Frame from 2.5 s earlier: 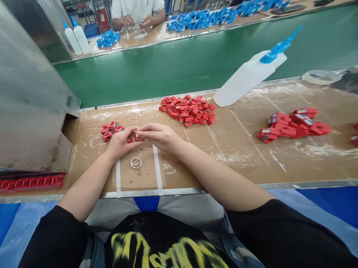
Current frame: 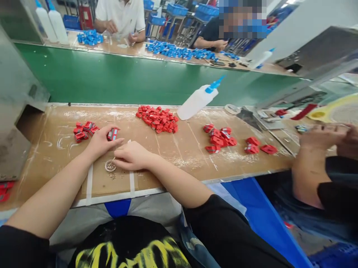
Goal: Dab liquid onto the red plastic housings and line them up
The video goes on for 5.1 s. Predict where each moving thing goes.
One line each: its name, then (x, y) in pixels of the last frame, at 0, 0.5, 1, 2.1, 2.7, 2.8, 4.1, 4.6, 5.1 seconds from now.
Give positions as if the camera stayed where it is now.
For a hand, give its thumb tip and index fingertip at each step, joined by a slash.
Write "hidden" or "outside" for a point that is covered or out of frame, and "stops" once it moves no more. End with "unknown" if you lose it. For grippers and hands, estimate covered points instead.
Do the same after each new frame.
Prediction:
red plastic housing: (112, 135) (110, 128) (117, 133) (118, 136) (83, 116) (93, 119) (118, 135) (118, 133) (172, 142)
thin applicator stick: (114, 160) (114, 159) (124, 143) (126, 131) hidden hidden hidden hidden hidden
left hand: (123, 140)/(120, 131) (120, 133)/(117, 124) (124, 142)/(122, 128) (126, 144)/(120, 129) (97, 119)/(83, 106) (105, 123)/(94, 109) (121, 139)/(123, 129) (127, 144)/(125, 122) (102, 135)/(98, 133)
right hand: (113, 163)/(123, 163) (111, 160)/(121, 162) (127, 140)/(131, 149) (128, 130)/(133, 140) (131, 120)/(136, 122) (136, 117)/(139, 115) (118, 135)/(118, 129) (118, 130)/(115, 133) (168, 144)/(173, 143)

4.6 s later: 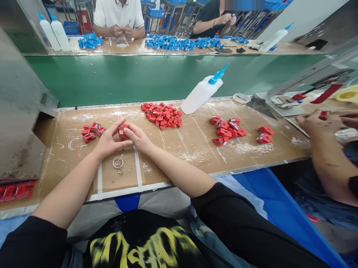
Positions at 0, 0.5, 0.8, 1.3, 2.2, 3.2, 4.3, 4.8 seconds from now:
red plastic housing: (123, 132) (178, 137) hidden hidden hidden hidden hidden hidden
thin applicator stick: hidden hidden hidden (120, 159) (128, 131) hidden (120, 158) (120, 158)
left hand: (132, 141)/(129, 120) (109, 135)/(104, 133) (122, 133)/(122, 127) (126, 137)/(121, 124) (131, 143)/(125, 131) (124, 137)/(120, 126) (128, 140)/(126, 127) (131, 139)/(128, 129)
right hand: (123, 129)/(120, 131) (173, 140)/(179, 138) (162, 134)/(166, 136) (121, 160)/(135, 160) (131, 128)/(141, 135) (141, 108)/(143, 107) (122, 134)/(122, 130) (118, 144)/(115, 124)

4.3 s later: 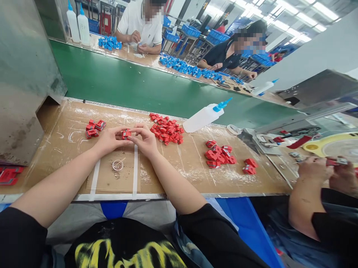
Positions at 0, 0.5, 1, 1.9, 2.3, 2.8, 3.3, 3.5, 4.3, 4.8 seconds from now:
red plastic housing: (125, 135) (129, 134) (135, 138) (132, 131) (130, 133) (133, 132) (132, 136) (130, 135) hidden hidden
thin applicator stick: (120, 162) (120, 162) (120, 162) (120, 162) (120, 162) (120, 162) (120, 162) (120, 162) (121, 159) (131, 148)
left hand: (133, 143)/(132, 130) (137, 144)/(135, 132) (141, 148)/(138, 135) (135, 131)/(132, 131) (126, 119)/(129, 131) (139, 142)/(134, 129) (141, 145)/(137, 134) (140, 140)/(135, 134) (125, 142)/(127, 138) (128, 144)/(132, 126)
right hand: (128, 136)/(128, 132) (124, 145)/(123, 125) (130, 150)/(128, 126) (134, 138)/(132, 133) (134, 138)/(132, 132) (126, 150)/(133, 117) (125, 147)/(129, 128) (126, 143)/(126, 130) (121, 158)/(133, 162) (134, 143)/(145, 150)

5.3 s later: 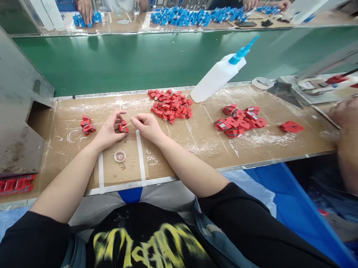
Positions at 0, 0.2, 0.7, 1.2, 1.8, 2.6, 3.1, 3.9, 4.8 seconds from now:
red plastic housing: (123, 127) (123, 126) (123, 126) (120, 122) (119, 120) (123, 125) (117, 121) (123, 126) hidden
thin applicator stick: (129, 124) (128, 122) (130, 121) (126, 141) (121, 153) stops
left hand: (127, 134)/(127, 114) (127, 134)/(127, 114) (128, 134)/(127, 114) (126, 130)/(124, 112) (125, 128)/(121, 112) (128, 134)/(128, 120) (124, 126)/(124, 114) (131, 129)/(126, 121) (111, 117)/(115, 119)
right hand: (130, 119)/(142, 125) (130, 118)/(142, 125) (132, 118)/(142, 125) (127, 136)/(142, 139) (152, 111)/(154, 110) (122, 125)/(123, 121) (121, 130)/(118, 122) (121, 135)/(115, 121) (119, 154)/(131, 155)

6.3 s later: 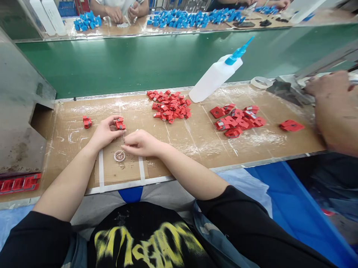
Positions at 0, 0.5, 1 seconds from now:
right hand: (120, 147)/(136, 147) (145, 94)/(145, 90) (121, 116)/(119, 110)

